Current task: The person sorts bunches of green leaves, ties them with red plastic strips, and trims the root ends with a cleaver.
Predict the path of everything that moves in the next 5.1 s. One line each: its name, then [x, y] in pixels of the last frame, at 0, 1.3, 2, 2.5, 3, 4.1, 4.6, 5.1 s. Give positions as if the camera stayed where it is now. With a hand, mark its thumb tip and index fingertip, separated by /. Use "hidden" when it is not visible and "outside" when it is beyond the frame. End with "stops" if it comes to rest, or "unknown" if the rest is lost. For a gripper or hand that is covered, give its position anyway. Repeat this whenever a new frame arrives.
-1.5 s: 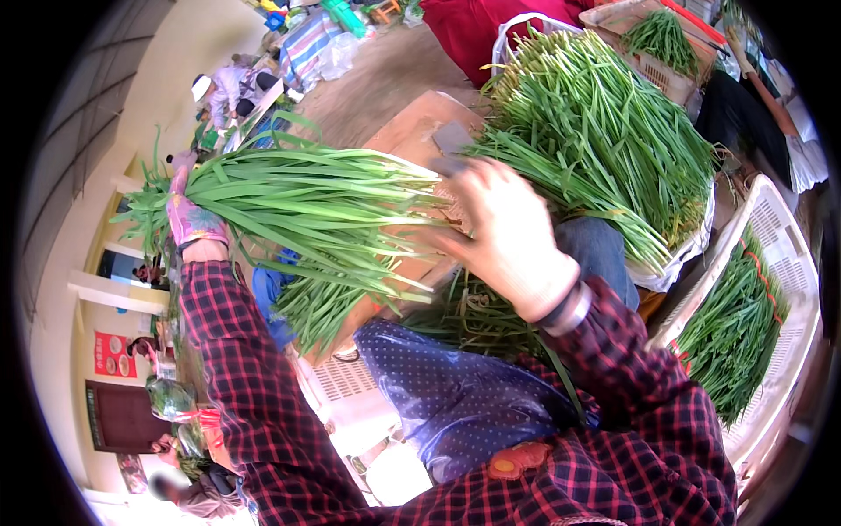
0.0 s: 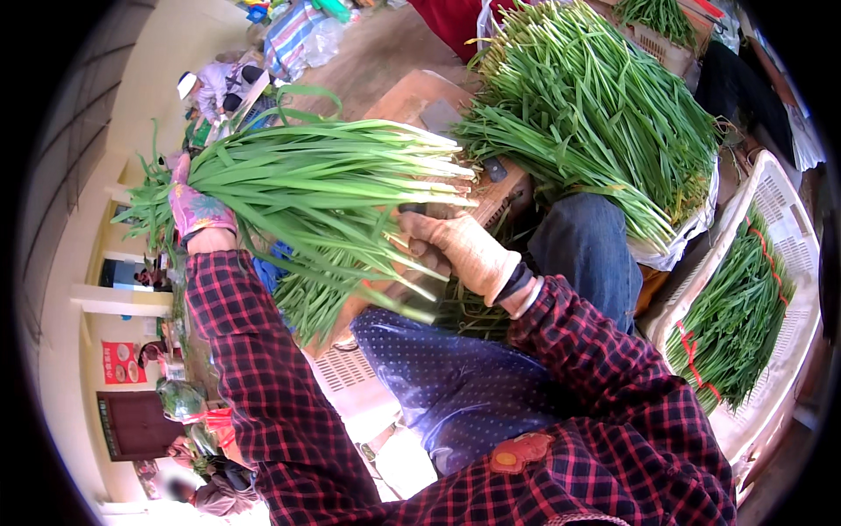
bunch of green garlic chives: [305, 184] [290, 193] [292, 182] [296, 173] [272, 188] [282, 244] [263, 315] [271, 342]
left hand: [185, 158]/[203, 143] [152, 181]/[170, 167] [157, 173]/[174, 160] [155, 181]/[176, 163] [134, 195]/[154, 176] [126, 238]/[151, 216] [109, 332]/[128, 335] [123, 360]/[138, 356]
right hand: [403, 219]/[406, 231] [437, 303]/[410, 286] [440, 323]/[418, 305] [473, 254]/[484, 271] [573, 321]/[573, 331] [408, 237]/[382, 229] [431, 268]/[414, 227] [477, 233]/[469, 241]

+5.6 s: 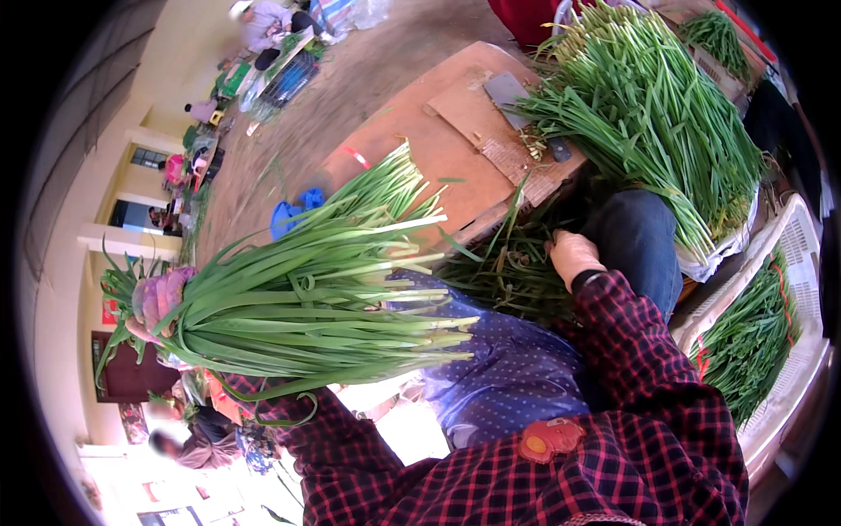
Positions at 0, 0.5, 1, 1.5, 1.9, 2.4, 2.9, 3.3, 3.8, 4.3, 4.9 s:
bunch of green garlic chives: [292, 309] [319, 315] [330, 300] [329, 304] [314, 316] [314, 322] [272, 317] [286, 329] [296, 348] [307, 339] [309, 344]
left hand: [125, 319]/[145, 321] [141, 318]/[160, 311] [152, 286]/[171, 289] [156, 287]/[176, 288] [139, 307]/[150, 310] [128, 285]/[152, 296] [115, 318]/[138, 326] [121, 320]/[142, 324] [118, 326]/[140, 331] [132, 334]/[153, 335] [133, 337]/[152, 337]
right hand: [544, 242]/[555, 240] [409, 263]/[402, 264] [407, 250]/[401, 245] [426, 274]/[428, 273] [458, 306]/[444, 290] [526, 332]/[514, 326] [487, 280]/[484, 247] [462, 300]/[449, 291] [432, 265]/[424, 239] [440, 240]/[436, 221] [427, 258]/[423, 249]

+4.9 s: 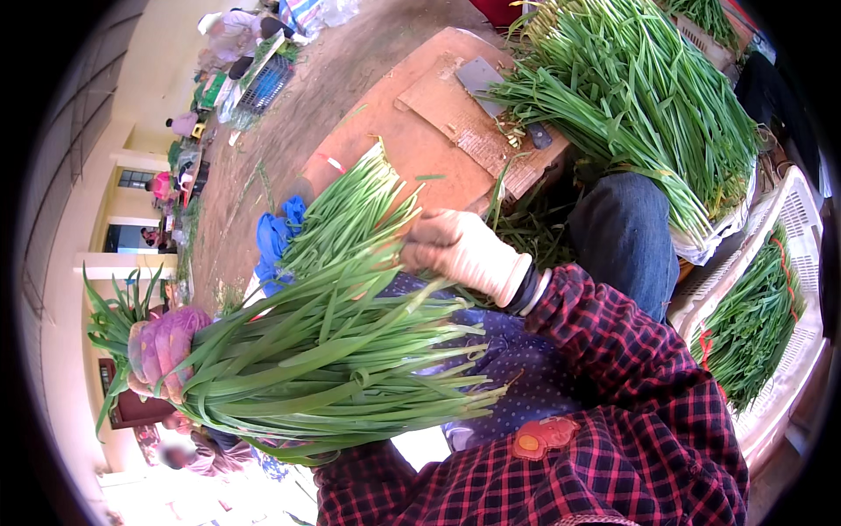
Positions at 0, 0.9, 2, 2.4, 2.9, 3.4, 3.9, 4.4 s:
bunch of green garlic chives: [300, 362] [304, 353] [290, 322] [296, 322] [291, 312] [283, 293] [282, 262] [291, 253]
left hand: [134, 377]/[151, 374] [138, 368]/[154, 365] [128, 333]/[143, 334] [136, 322]/[151, 322] [142, 324]/[157, 330] [122, 289]/[148, 317] [128, 250]/[151, 246] [149, 214]/[172, 208]
right hand: [409, 265]/[405, 255] [423, 263]/[421, 245] [453, 277]/[454, 256] [446, 272]/[449, 263] [403, 265]/[408, 256] [515, 250]/[521, 241] [500, 269]/[504, 268] [439, 257]/[440, 247]

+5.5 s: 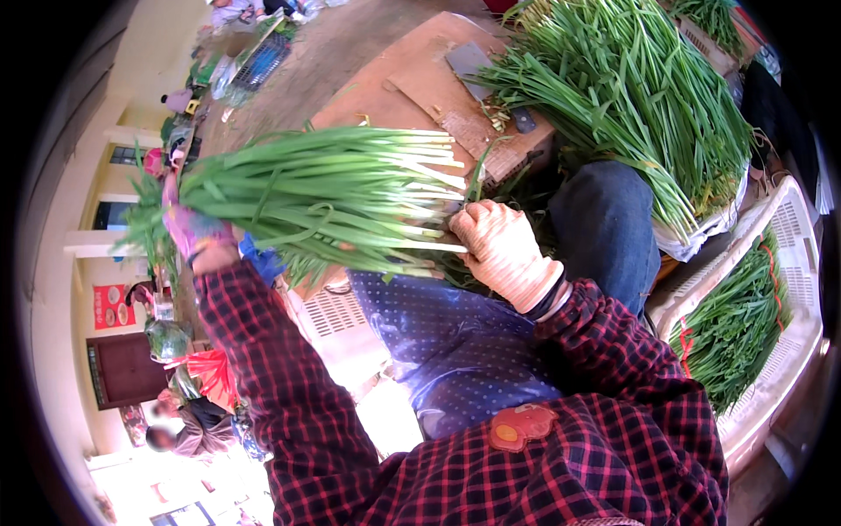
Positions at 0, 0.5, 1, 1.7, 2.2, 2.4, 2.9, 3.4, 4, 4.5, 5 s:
bunch of green garlic chives: [300, 195] [354, 285] [361, 282] [369, 281] [372, 280] [371, 279] [373, 280] [378, 281] [371, 286] [378, 286] [376, 282]
left hand: [169, 179]/[186, 160] [276, 327]/[289, 312] [288, 333]/[301, 318] [299, 334]/[309, 320] [306, 328]/[316, 313] [308, 328]/[317, 314] [311, 330]/[320, 315] [310, 331]/[319, 316] [304, 334]/[315, 316] stops
right hand: [457, 245]/[459, 231] [442, 252]/[447, 252] [454, 260]/[457, 236] [459, 287]/[469, 254] [501, 264]/[517, 247] [468, 312]/[473, 280] [434, 291]/[442, 291] [510, 239]/[516, 231] [408, 239]/[422, 225] [420, 221]/[419, 229] [439, 265]/[450, 230]

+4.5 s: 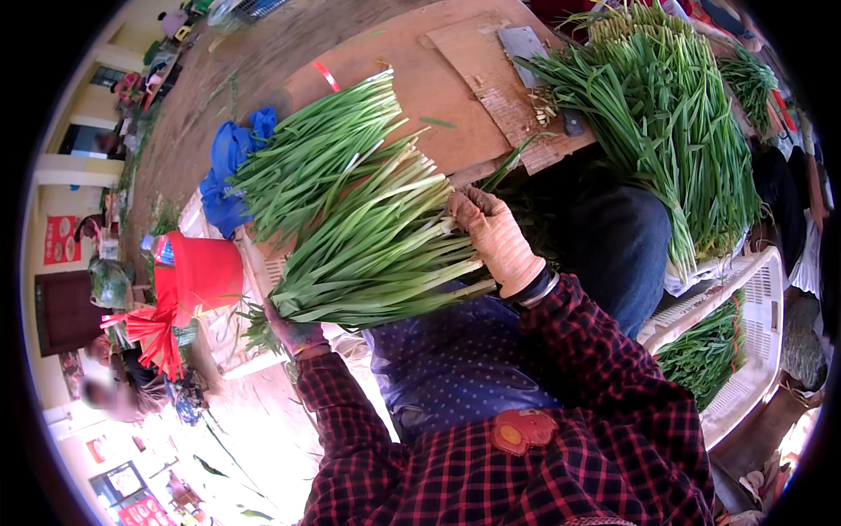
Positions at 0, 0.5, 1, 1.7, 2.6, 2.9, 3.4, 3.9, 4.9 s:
bunch of green garlic chives: [357, 254] [356, 249] [358, 252] [352, 253] [355, 258] [352, 257] [357, 282] [360, 290] [336, 299]
left hand: [264, 299]/[278, 277] [264, 295]/[279, 274] [267, 295]/[280, 274] [261, 301]/[276, 280] [259, 299]/[274, 277] [251, 304]/[267, 282] [246, 312]/[260, 290] [253, 317]/[244, 302] [219, 337]/[222, 315]
right hand: [453, 196]/[443, 203] [462, 250]/[477, 213] [501, 220]/[493, 217] [457, 292]/[456, 270] [446, 242]/[460, 222] [415, 240]/[442, 229] [474, 267]/[462, 268] [475, 225]/[491, 202] [537, 250]/[539, 244]

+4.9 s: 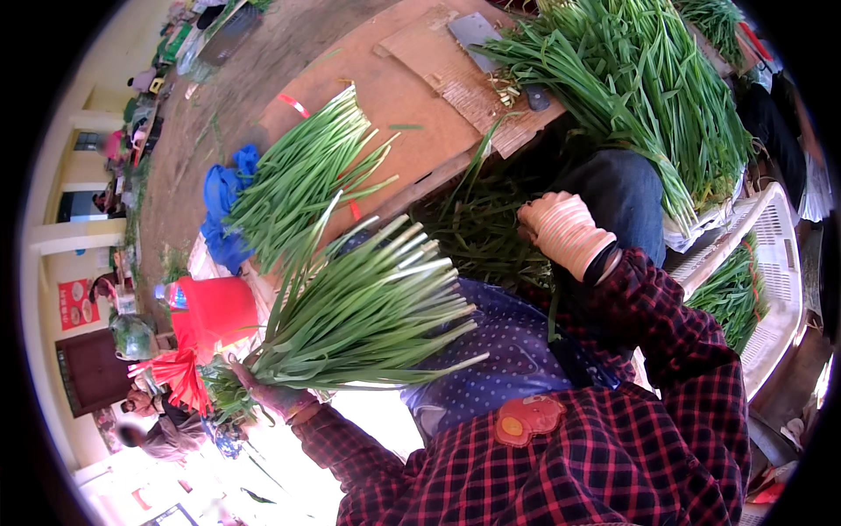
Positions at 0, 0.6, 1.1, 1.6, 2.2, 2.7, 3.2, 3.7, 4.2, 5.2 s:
bunch of green garlic chives: [344, 316] [336, 331] [339, 330] [336, 336] [350, 328] [357, 325] [354, 313] [376, 314] [365, 315] [259, 343]
left hand: [239, 369]/[239, 348] [253, 371]/[259, 352] [256, 378]/[255, 360] [258, 372]/[255, 356] [253, 386]/[250, 366] [255, 378]/[261, 356] [258, 370]/[272, 350] [282, 370]/[295, 347] [267, 374]/[277, 351] [92, 329]/[126, 312]
right hand: [529, 233]/[529, 226] [408, 313]/[397, 272] [396, 301]/[384, 269] [391, 287]/[399, 266] [398, 269]/[400, 258] [425, 260]/[425, 244] [480, 239]/[480, 216] [497, 253]/[501, 225] [460, 249]/[463, 237] [432, 234]/[438, 254]

